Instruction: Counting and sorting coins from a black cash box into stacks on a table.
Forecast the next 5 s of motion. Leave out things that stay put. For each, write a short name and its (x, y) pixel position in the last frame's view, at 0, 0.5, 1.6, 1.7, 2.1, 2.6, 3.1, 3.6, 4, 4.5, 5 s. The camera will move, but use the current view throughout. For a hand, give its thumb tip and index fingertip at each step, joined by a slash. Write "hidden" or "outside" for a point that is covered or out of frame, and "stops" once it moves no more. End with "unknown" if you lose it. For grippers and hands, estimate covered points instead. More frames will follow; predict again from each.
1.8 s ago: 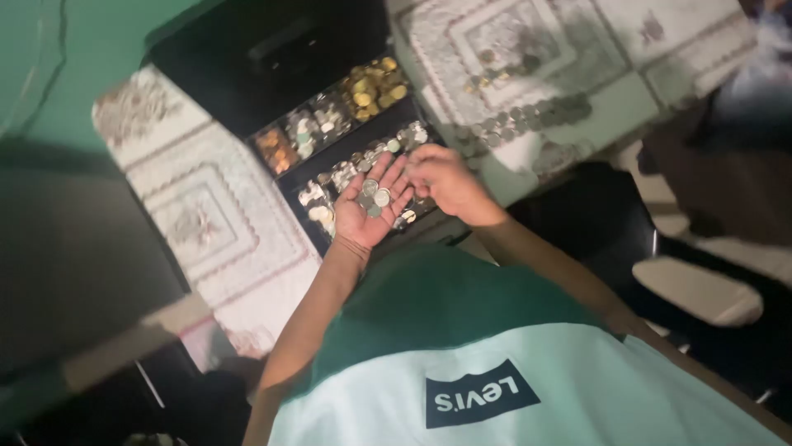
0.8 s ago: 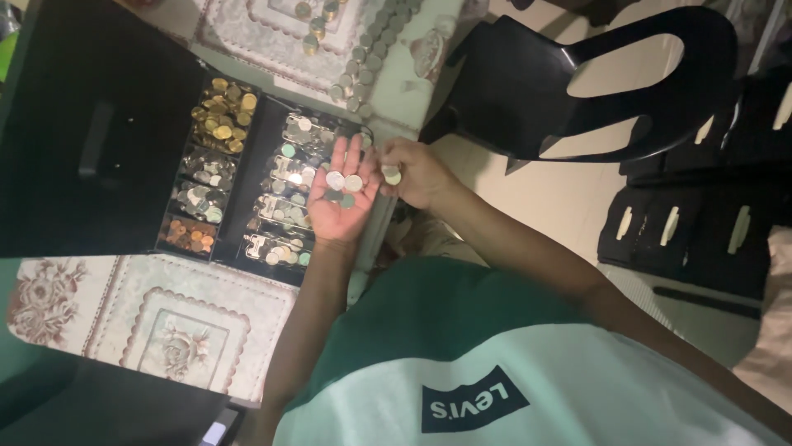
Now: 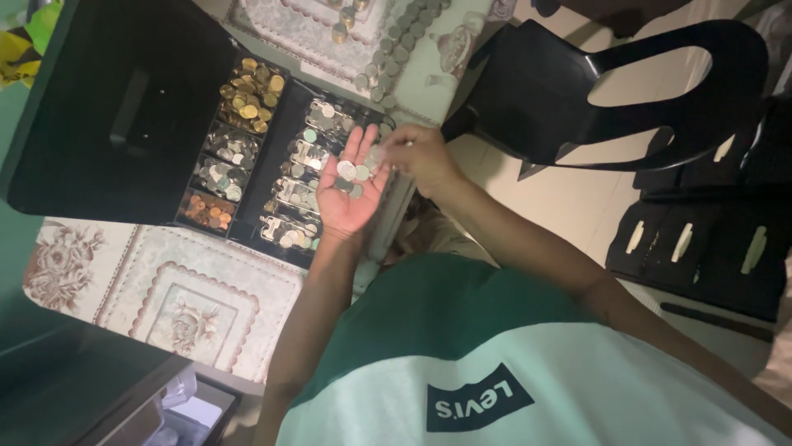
handful of silver coins: (353, 177) (343, 182) (349, 194) (359, 186) (373, 165) (393, 132) (379, 139) (377, 146) (382, 146) (361, 165) (358, 166)
small stack of silver coins: hidden hidden hidden hidden hidden (407, 117) (400, 105) (393, 130) (397, 124) (428, 81) (415, 78)
left hand: (331, 154)/(359, 127) (318, 162)/(345, 134) (341, 175)/(344, 167) (354, 166)/(358, 158) (386, 155)/(382, 147) (414, 126)/(398, 115) (375, 119)/(373, 128) (390, 133)/(389, 140) (392, 130)/(391, 135) (367, 149)/(365, 152) (366, 149)/(366, 154)
right hand: (383, 151)/(387, 148) (365, 179)/(362, 164) (433, 131)/(426, 123) (420, 122)/(418, 121) (432, 123)/(424, 124) (399, 81)/(388, 110) (403, 109)/(390, 111) (394, 135)/(387, 139) (405, 126)/(394, 127) (422, 84)/(414, 81) (409, 87)/(408, 79)

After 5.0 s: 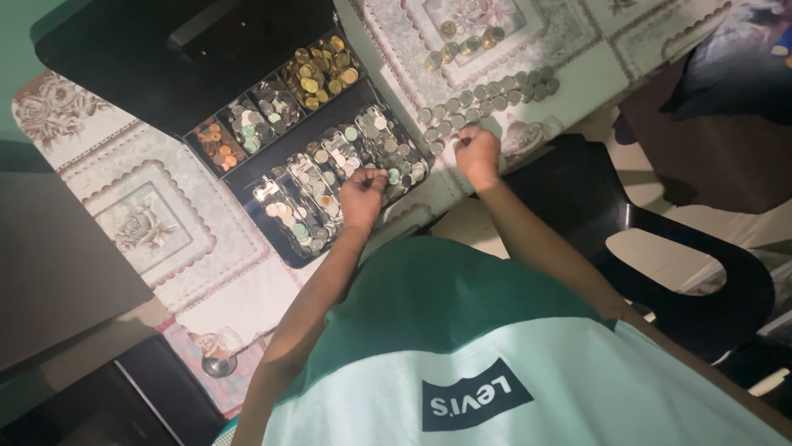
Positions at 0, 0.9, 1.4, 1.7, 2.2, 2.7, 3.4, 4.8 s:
handful of silver coins: (368, 182) (363, 183) (358, 201) (357, 201) (354, 205) (360, 201) (352, 197) (351, 201)
small stack of silver coins: (464, 141) (445, 144) stops
left hand: (384, 173)/(382, 176) (368, 184)/(368, 162) (335, 174)/(369, 170) (352, 197)/(363, 171) (344, 195)/(364, 171) (356, 200)/(366, 172) (346, 200)/(358, 164) (297, 162)/(349, 146)
right hand: (457, 141)/(460, 133) (464, 133)/(463, 128) (368, 187)/(364, 175) (391, 159)/(391, 153) (382, 177)/(384, 167) (375, 178)/(377, 174) (383, 172)/(382, 167) (351, 209)/(346, 194)

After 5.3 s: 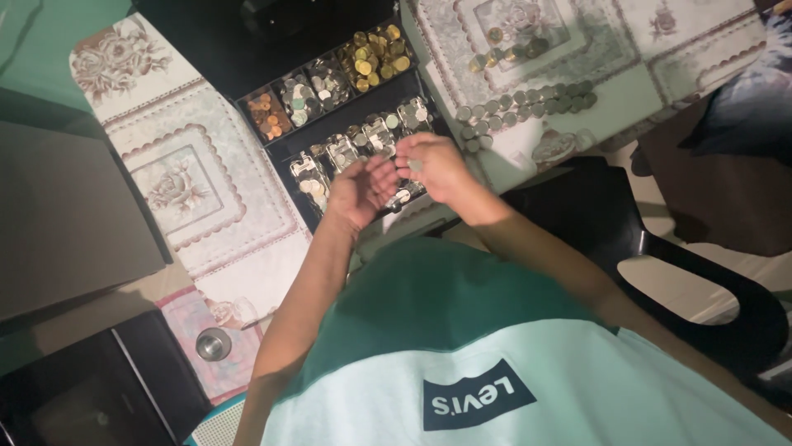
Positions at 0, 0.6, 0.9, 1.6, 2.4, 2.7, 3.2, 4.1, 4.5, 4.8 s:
handful of silver coins: (415, 165) hidden hidden hidden (393, 176) (388, 180) (383, 176) (370, 187) stops
left hand: (360, 160)/(384, 157) (356, 171)/(361, 167) (364, 174)/(362, 167) (366, 177)/(368, 167) (382, 174)/(392, 162) (374, 161)/(398, 161) (373, 160)/(380, 161) (378, 179)/(378, 166) (374, 178)/(380, 165) (367, 186)/(376, 171)
right hand: (406, 147)/(401, 145) (401, 187)/(412, 174) (397, 193)/(410, 175) (414, 184)/(413, 179) (411, 166)/(400, 156) (406, 166)/(400, 162) (395, 170)/(389, 162) (418, 169)/(424, 162) (416, 172)/(423, 167) (419, 170)/(405, 160)

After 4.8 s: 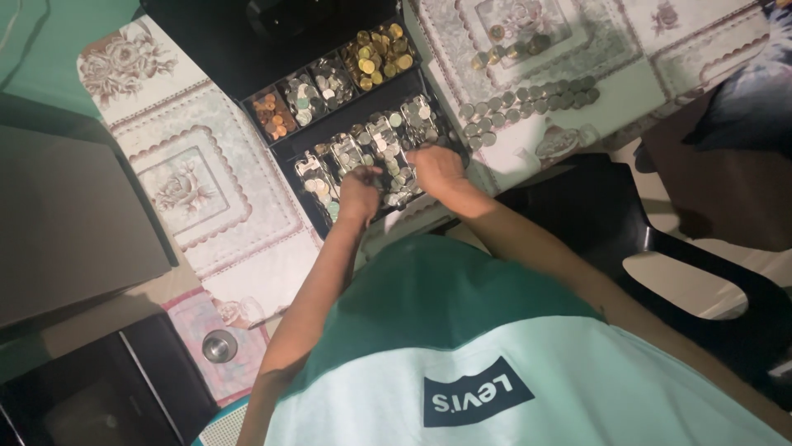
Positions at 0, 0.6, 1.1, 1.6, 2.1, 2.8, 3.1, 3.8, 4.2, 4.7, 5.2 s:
handful of silver coins: (377, 184) (380, 181) (411, 170) (424, 158) (431, 163) (430, 169) (421, 173) (441, 174) (503, 142) (496, 137) (498, 132)
left hand: (370, 187)/(379, 172) (387, 176)/(390, 171) (407, 160)/(416, 160) (419, 157)/(422, 149) (419, 159)/(423, 161) (427, 163)/(428, 161) (422, 167)/(422, 167) (440, 175)/(424, 151) (393, 176)/(389, 159) (400, 178)/(397, 159) (402, 179)/(400, 161)
right hand: (422, 170)/(408, 161) (411, 162)/(410, 162) (407, 182)/(408, 165) (424, 166)/(426, 149) (433, 176)/(428, 154) (427, 181)/(428, 158) (428, 182)/(425, 163) (440, 184)/(437, 173) (500, 140)/(503, 129) (493, 140)/(500, 124) (499, 139)/(504, 120)

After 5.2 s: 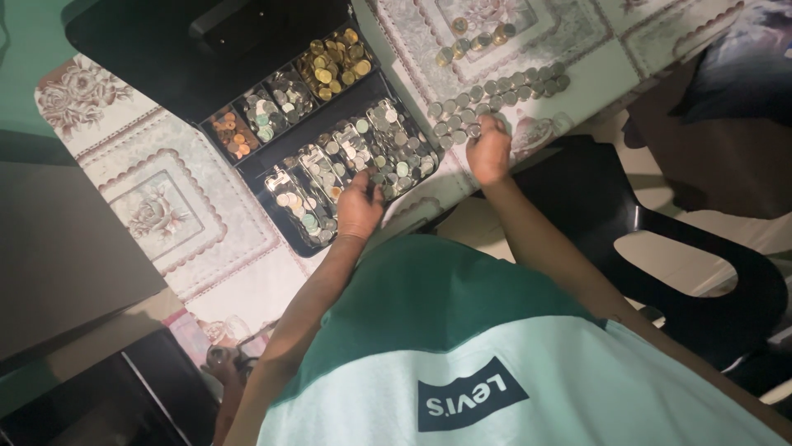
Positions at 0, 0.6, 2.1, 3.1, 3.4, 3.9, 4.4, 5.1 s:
handful of silver coins: hidden hidden (355, 184) (324, 206) (322, 206) (346, 191) (352, 180) (356, 181)
left hand: (378, 187)/(375, 170) (362, 190)/(360, 178) (342, 169)/(369, 160) (321, 193)/(327, 181) (318, 189)/(324, 180) (332, 171)/(352, 169) (332, 165)/(363, 148) (341, 160)/(374, 144)
right hand: (476, 137)/(479, 116) (414, 157)/(410, 148) (375, 157)/(375, 152) (397, 149)/(383, 133) (398, 148)/(390, 142) (366, 177)/(364, 167) (377, 166)/(365, 161) (374, 160)/(376, 156)

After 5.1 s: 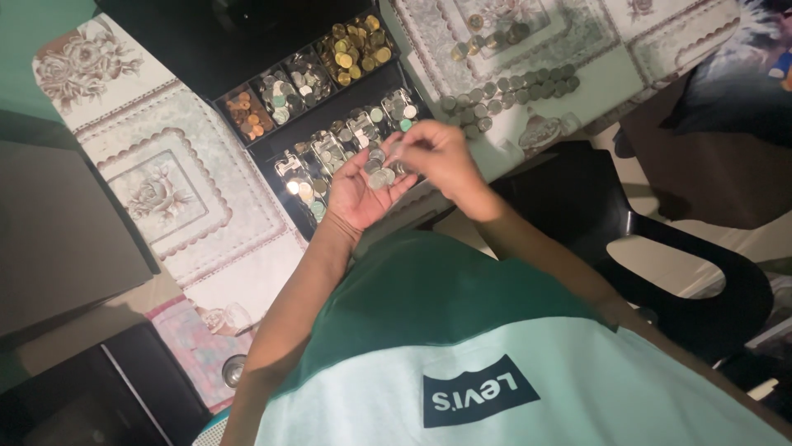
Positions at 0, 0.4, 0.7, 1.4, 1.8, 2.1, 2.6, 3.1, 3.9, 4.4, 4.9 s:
handful of silver coins: (380, 171) (389, 177) (392, 183) (414, 194) (483, 236) (575, 257) (630, 291) (560, 287) (606, 429) outside (674, 385)
left hand: (366, 149)/(400, 135) (376, 151)/(407, 150) (382, 158)/(411, 162) (423, 170)/(431, 179) (494, 229)/(507, 214) (580, 246)/(589, 237) (624, 278)/(644, 263) (542, 277)/(553, 263) (605, 418)/(610, 413) (602, 443)/(606, 437) (661, 374)/(659, 371)
right hand: (399, 150)/(402, 146) (395, 163)/(394, 147) (398, 167)/(398, 159) (512, 176)/(501, 183) (530, 252)/(527, 245) (597, 270)/(592, 259) (676, 308)/(667, 290) (588, 314)/(591, 302) outside outside (687, 417)/(700, 401)

